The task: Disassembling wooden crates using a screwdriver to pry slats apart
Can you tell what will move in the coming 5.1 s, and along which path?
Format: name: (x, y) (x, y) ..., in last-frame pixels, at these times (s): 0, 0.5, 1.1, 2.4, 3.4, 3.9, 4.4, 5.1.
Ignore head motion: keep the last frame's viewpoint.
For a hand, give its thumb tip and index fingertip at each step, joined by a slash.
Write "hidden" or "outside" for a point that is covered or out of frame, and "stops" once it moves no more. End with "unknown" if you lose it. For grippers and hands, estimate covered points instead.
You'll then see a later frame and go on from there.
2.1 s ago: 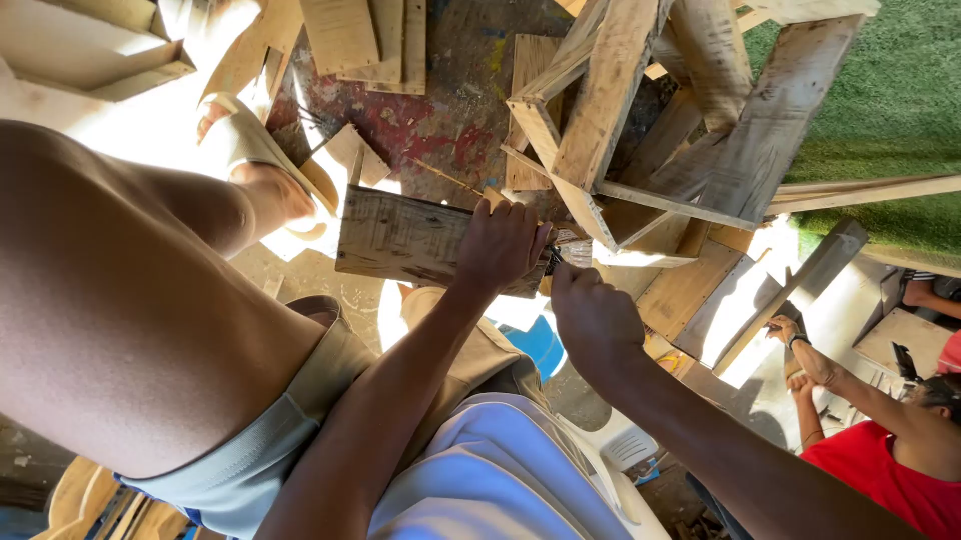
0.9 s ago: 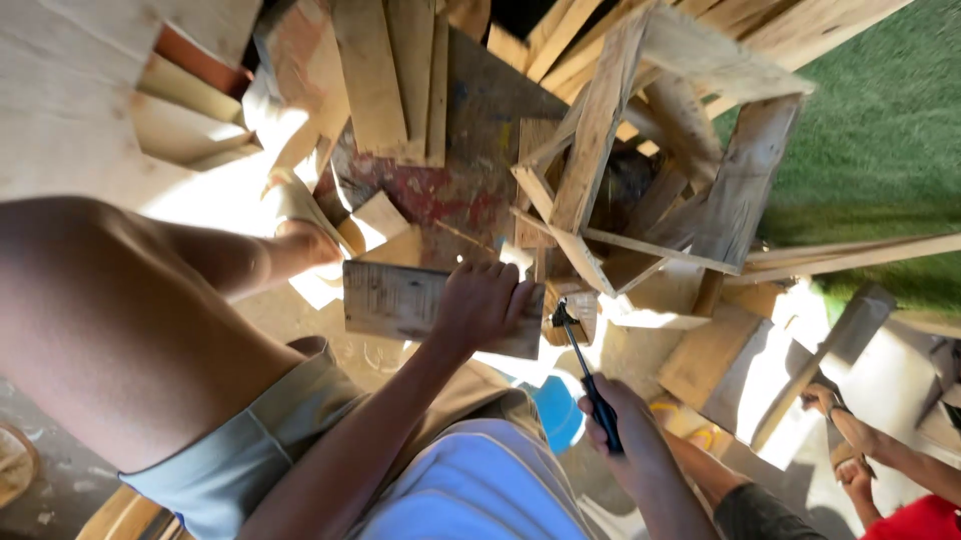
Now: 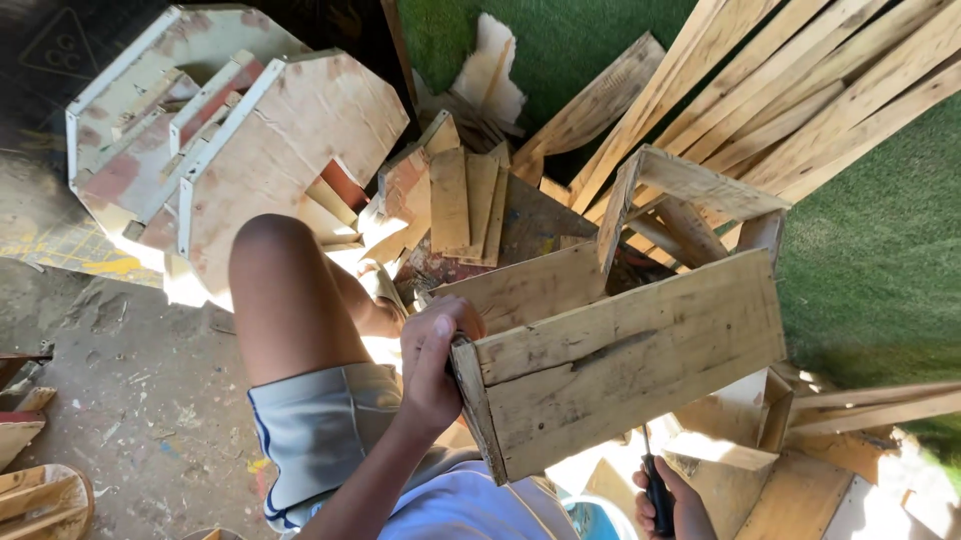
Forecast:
black-handled screwdriver: (655, 480) (682, 428) (666, 425) hidden (575, 353) (518, 352) (517, 349) (504, 335)
three-sided wooden crate frame: (578, 353) (509, 287) (486, 332) (504, 340) (508, 368) (522, 387) stops
left hand: (449, 317)/(469, 359) (328, 277)/(360, 270) (353, 314)/(378, 340) (432, 324)/(428, 342) (499, 327)/(501, 353) (507, 352)/(512, 373) (504, 348)/(511, 370) (511, 353)/(510, 361)
right hand: (653, 451)/(643, 486) (666, 415)/(649, 421) (643, 439)/(623, 427) (672, 449)/(631, 406) (562, 359)/(572, 364) (518, 356)/(524, 354) (517, 355)/(528, 349) (526, 349)/(525, 331)

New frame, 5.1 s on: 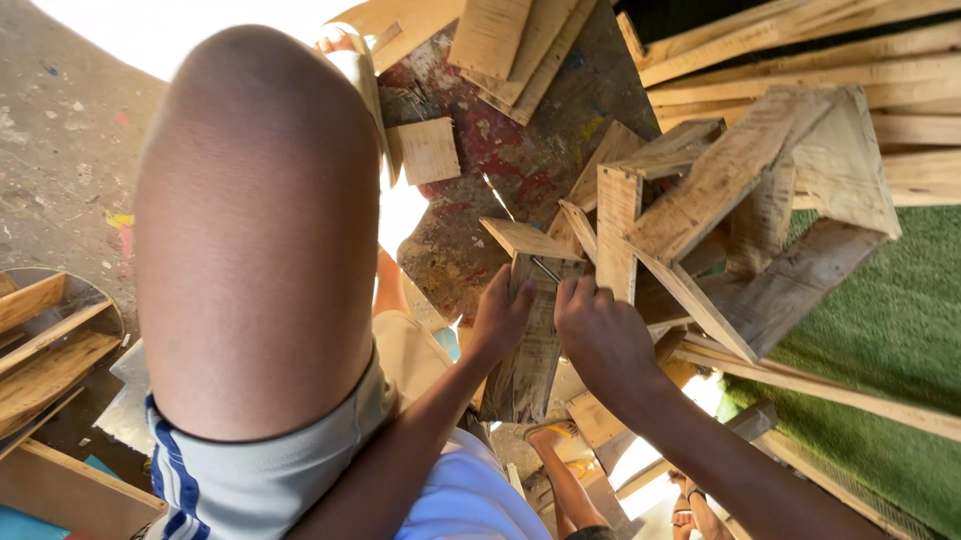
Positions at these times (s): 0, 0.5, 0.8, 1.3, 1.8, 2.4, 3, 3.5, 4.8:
black-handled screwdriver: (553, 278) (555, 273) (563, 288) (555, 279) (567, 280) (558, 289) (561, 267) (570, 289) (581, 295)
three-sided wooden crate frame: (526, 322) (526, 312) (529, 311) (530, 307) (532, 301) (536, 315) (534, 298) (537, 310) (541, 304)
left hand: (533, 282)/(527, 288) (535, 284)/(527, 283) (541, 281)/(533, 277) (537, 287)/(526, 274) (540, 279)/(526, 259) (540, 291)/(529, 278) (542, 282)/(530, 257) (546, 282)/(530, 258) (545, 291)/(540, 271)
right hand: (574, 310)/(583, 288) (568, 277)/(574, 312) (551, 305)/(578, 300) (558, 296)/(582, 306) (568, 266)/(563, 286) (570, 313)/(588, 304) (562, 273)/(583, 301) (568, 270)/(561, 300) (576, 280)/(572, 304)

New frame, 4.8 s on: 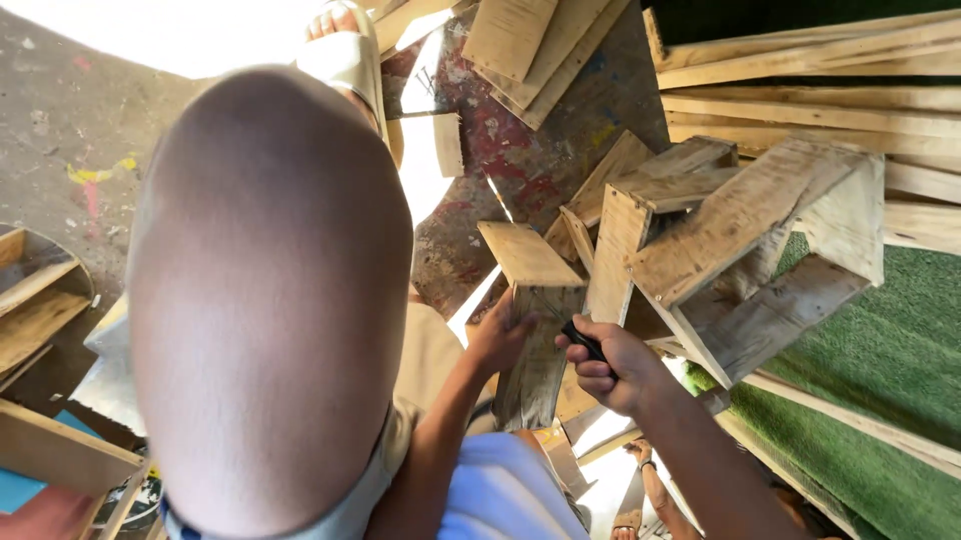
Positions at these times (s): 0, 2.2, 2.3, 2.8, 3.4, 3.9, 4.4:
black-handled screwdriver: (577, 336) hidden (700, 507) (564, 371) (549, 380) (555, 354) (585, 376)
three-sided wooden crate frame: (535, 330) (792, 365) (721, 359) (551, 272) (562, 273) (582, 263) (581, 285)
left hand: (540, 319)/(536, 296) (879, 355)/(681, 345) (801, 367)/(643, 334) (585, 284)/(538, 259) (582, 280)/(532, 268) (604, 280)/(543, 267) (610, 288)/(546, 268)

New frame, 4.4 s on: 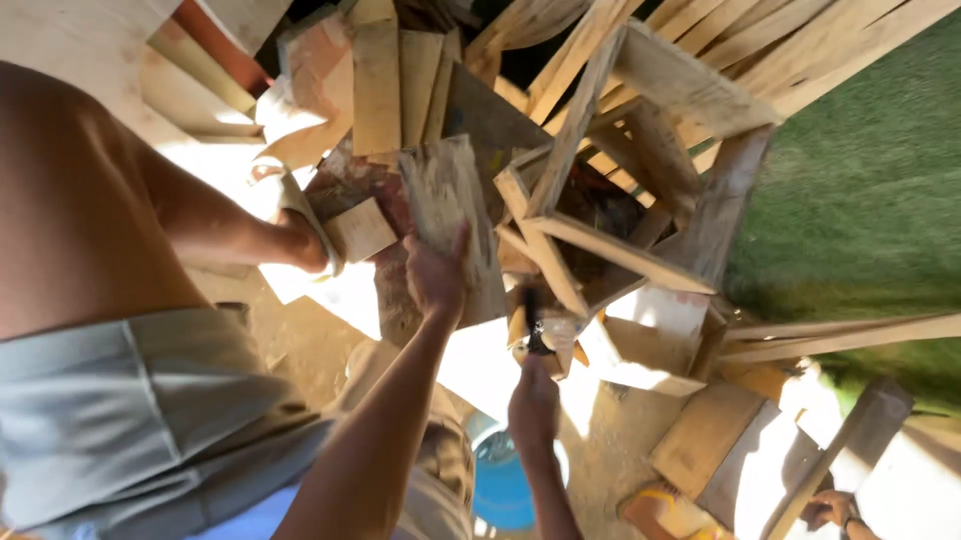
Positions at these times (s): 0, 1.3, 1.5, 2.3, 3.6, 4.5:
black-handled screwdriver: (533, 330) (546, 332) (548, 333) (560, 412) (537, 370) (527, 342)
left hand: (470, 213)/(424, 231) (467, 211)/(432, 228) (469, 219)/(429, 236) (459, 289)/(439, 253) (495, 298)/(490, 227) (490, 295)/(493, 223)
right hand: (529, 355)/(515, 359) (551, 365)/(531, 390) (538, 374)/(525, 401) (557, 448)/(557, 434) (534, 376)/(543, 359) (533, 358)/(535, 333)

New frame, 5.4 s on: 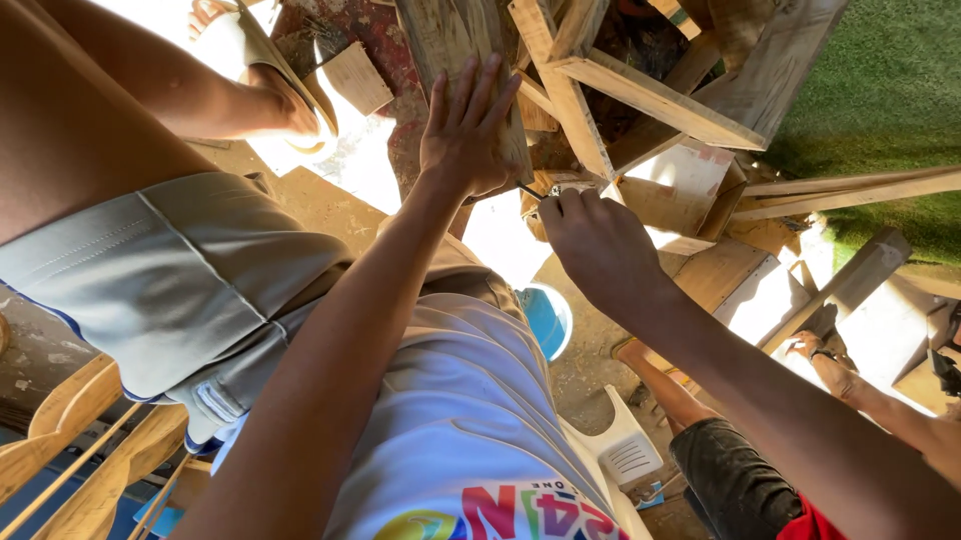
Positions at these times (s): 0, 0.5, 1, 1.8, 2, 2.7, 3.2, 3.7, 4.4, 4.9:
black-handled screwdriver: (535, 193) (537, 184) (522, 183) (522, 191) (528, 194) (532, 182) (519, 174) (535, 180) (547, 241) (570, 333)
three-sided wooden crate frame: (468, 83) (461, 84) (455, 67) (449, 53) (448, 48) (448, 44) (447, 47) (448, 50) (465, 58) (427, 80)
left hand: (518, 169)/(516, 74) (512, 157)/(513, 70) (513, 153)/(511, 67) (512, 158)/(511, 66) (511, 157)/(509, 65) (508, 156)/(507, 65) (509, 158)/(507, 68) (509, 159)/(508, 72) (489, 199)/(531, 99) (485, 196)/(483, 176)
right hand: (586, 228)/(564, 213) (548, 175)/(563, 188) (557, 216)/(556, 200) (534, 216)/(551, 211) (533, 207)/(554, 202) (548, 207)/(559, 204) (524, 200)/(539, 202) (541, 184)/(546, 217) (556, 224)/(533, 239) (576, 317)/(562, 322)

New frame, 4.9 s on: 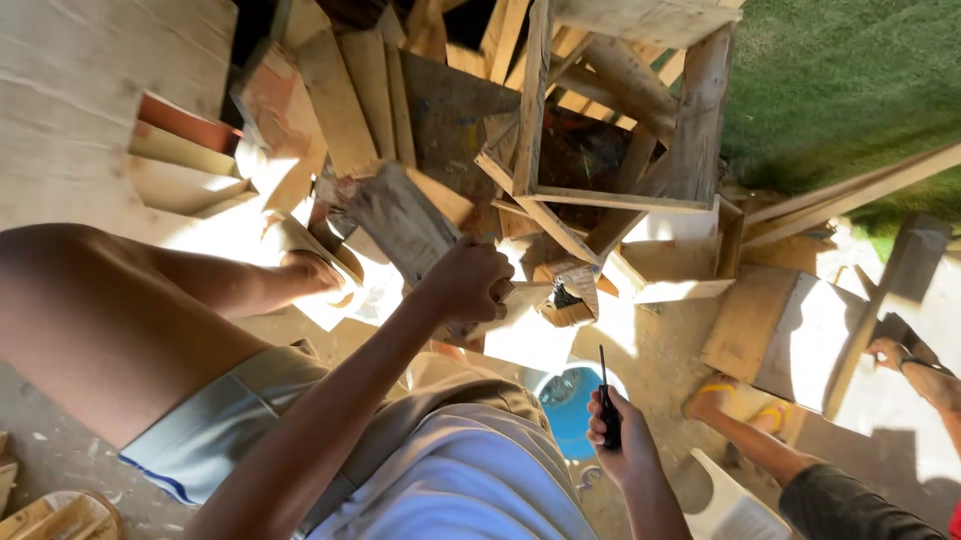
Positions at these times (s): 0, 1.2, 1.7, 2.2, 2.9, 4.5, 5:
black-handled screwdriver: (607, 402) (511, 336) (367, 274) (579, 278) (565, 331) hidden hidden
three-sided wooden crate frame: (428, 240) (521, 295) (452, 276) (439, 280) (482, 281) (493, 290) (493, 290)
short wooden slat: (370, 237) (370, 237) (370, 237) (370, 237) (370, 237) (352, 260) (339, 261)
left hand: (493, 308)/(486, 295) (376, 287)/(378, 291) (354, 322)/(363, 315) (397, 330)/(354, 318) (409, 306)/(408, 283) (318, 299)/(293, 314) (308, 286)/(301, 284)
right hand: (608, 386)/(596, 393) (492, 338)/(510, 338) (368, 294)/(377, 290) (526, 279)/(553, 272) (555, 338)/(561, 350) unknown

